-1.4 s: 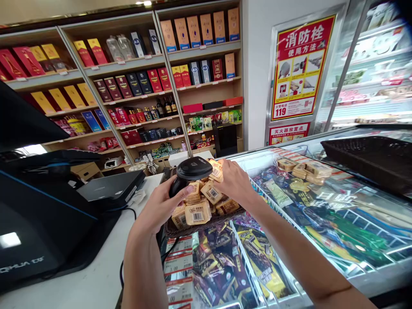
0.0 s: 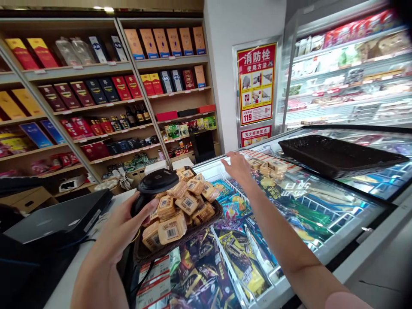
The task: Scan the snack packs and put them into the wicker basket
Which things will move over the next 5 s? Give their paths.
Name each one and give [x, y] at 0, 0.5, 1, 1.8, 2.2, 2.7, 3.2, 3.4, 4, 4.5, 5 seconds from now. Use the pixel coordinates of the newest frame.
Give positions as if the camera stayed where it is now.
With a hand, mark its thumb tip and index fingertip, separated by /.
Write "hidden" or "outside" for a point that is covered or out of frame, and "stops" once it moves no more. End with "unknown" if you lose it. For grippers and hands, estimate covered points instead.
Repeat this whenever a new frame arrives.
black barcode scanner: [155, 185] [155, 186] [153, 187] [155, 188] [152, 187] [159, 187] [155, 186] [154, 188] [151, 193] [159, 195] [145, 190]
tan snack pack: [278, 166] [274, 164] [211, 157] [189, 182] [191, 199] [193, 217] stops
tan snack pack: hidden hidden [274, 172] [274, 172] [274, 172] [274, 172] [274, 172] [274, 169] [201, 181] [194, 192] [182, 201]
left hand: [163, 203]/[152, 209] [161, 201]/[152, 206] [159, 206]/[154, 206] [158, 207]/[160, 195] [154, 205]/[155, 200] [163, 204]/[163, 198] [158, 209]/[153, 213] unknown
right hand: [224, 159]/[227, 157] [270, 166]/[281, 161] [216, 165]/[219, 150] [192, 190]/[190, 175] unknown

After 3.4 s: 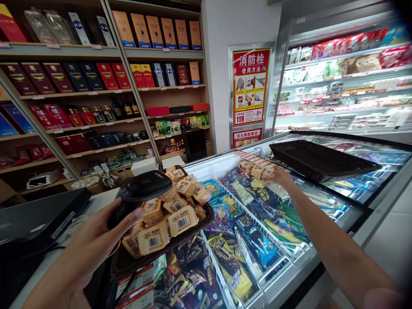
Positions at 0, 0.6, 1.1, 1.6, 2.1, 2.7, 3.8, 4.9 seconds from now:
black barcode scanner: [142, 191] [137, 198] [147, 200] [130, 195] [142, 192] [151, 189] [136, 186] [141, 184]
tan snack pack: [269, 173] [196, 186] [187, 197] [173, 206] stops
tan snack pack: [258, 172] [258, 172] [258, 172] [258, 172] [258, 172] [258, 172] [183, 171] [180, 184]
right hand: [266, 179]/[275, 170] [201, 198]/[202, 171] [194, 211]/[186, 184] [165, 217]/[180, 196] [186, 188]/[197, 183] [252, 172]/[267, 170] [189, 183]/[191, 165] [184, 191]/[187, 175]

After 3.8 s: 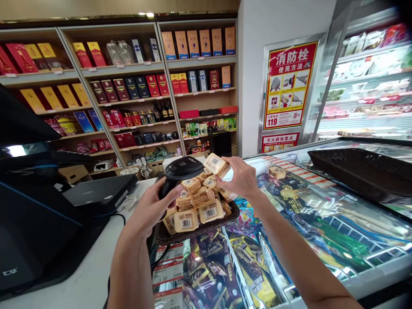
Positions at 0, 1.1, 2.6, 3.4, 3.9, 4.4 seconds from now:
black barcode scanner: [181, 172] [184, 171] [235, 188] [136, 226] [126, 222] [128, 222]
tan snack pack: [216, 165] [210, 177] hidden hidden hidden hidden
tan snack pack: [277, 173] [277, 173] [248, 181] hidden hidden hidden
left hand: [185, 187]/[180, 192] [190, 183]/[183, 190] [251, 205]/[237, 198] [150, 237]/[148, 239] [137, 232]/[140, 234] [139, 231]/[138, 237]
right hand: [218, 177]/[221, 161] [212, 184]/[215, 171] [237, 187]/[241, 174] [176, 211]/[179, 191] [156, 212]/[167, 196] [158, 225]/[167, 203]

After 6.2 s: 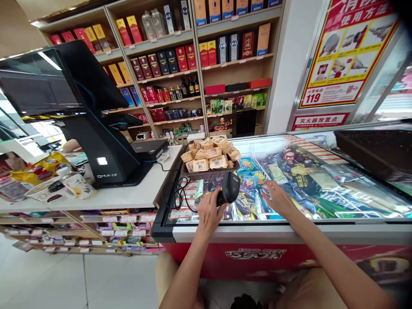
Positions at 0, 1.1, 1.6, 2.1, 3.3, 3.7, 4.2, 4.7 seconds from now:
black barcode scanner: [228, 189] [239, 200] [234, 203] [233, 207] [235, 209] [236, 209] [238, 209] hidden
smartphone: hidden hidden hidden hidden [113, 265] [119, 263] [122, 256] [117, 248]
left hand: [226, 202]/[220, 189] [144, 202]/[142, 201] unknown
right hand: [264, 190]/[261, 188] [223, 209]/[224, 199] [221, 210]/[220, 201] [220, 214]/[222, 203] [218, 216]/[220, 205] stops

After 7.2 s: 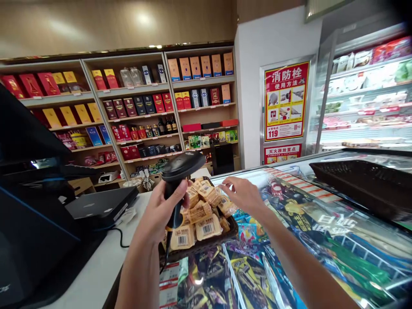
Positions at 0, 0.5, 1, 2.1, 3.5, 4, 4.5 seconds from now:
black barcode scanner: [181, 172] [180, 181] [184, 182] [201, 183] [198, 183] [203, 183] [195, 180]
tan snack pack: [216, 197] [210, 190] [211, 186] [254, 174] [268, 184] stops
tan snack pack: hidden hidden hidden hidden [224, 179] [230, 172] [261, 187]
left hand: [189, 183]/[189, 186] [190, 190]/[185, 195] [191, 188]/[186, 199] [209, 193]/[198, 206] [207, 191]/[197, 202] [211, 193]/[202, 202] [204, 190]/[194, 200]
right hand: [222, 184]/[223, 187] [208, 197]/[213, 185] [213, 192]/[215, 184] [252, 181]/[260, 177] [228, 190]/[228, 179] [233, 184]/[236, 172] [257, 191]/[264, 189]

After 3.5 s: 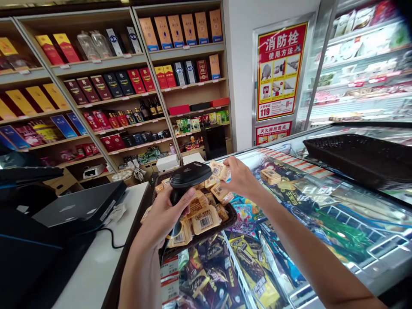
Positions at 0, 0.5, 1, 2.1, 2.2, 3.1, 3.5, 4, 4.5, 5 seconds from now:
tan snack pack: [220, 171] [227, 162] [257, 172] [267, 177] [267, 177] [267, 177] [267, 177] [267, 177] [267, 177] hidden
tan snack pack: hidden hidden hidden [226, 170] [226, 170] [259, 177] [263, 181] [263, 181] [263, 181] hidden
tan snack pack: hidden hidden [200, 202] [200, 202] [200, 202] [200, 202] [197, 205] [200, 194] [225, 170] [243, 172]
right hand: [223, 180]/[222, 168] [228, 172]/[232, 160] [252, 176]/[259, 173] [229, 178]/[228, 164] [228, 178]/[228, 165] [250, 178]/[251, 171] [199, 207]/[199, 191] [207, 202]/[204, 183] [227, 178]/[230, 165] [239, 174]/[247, 170]

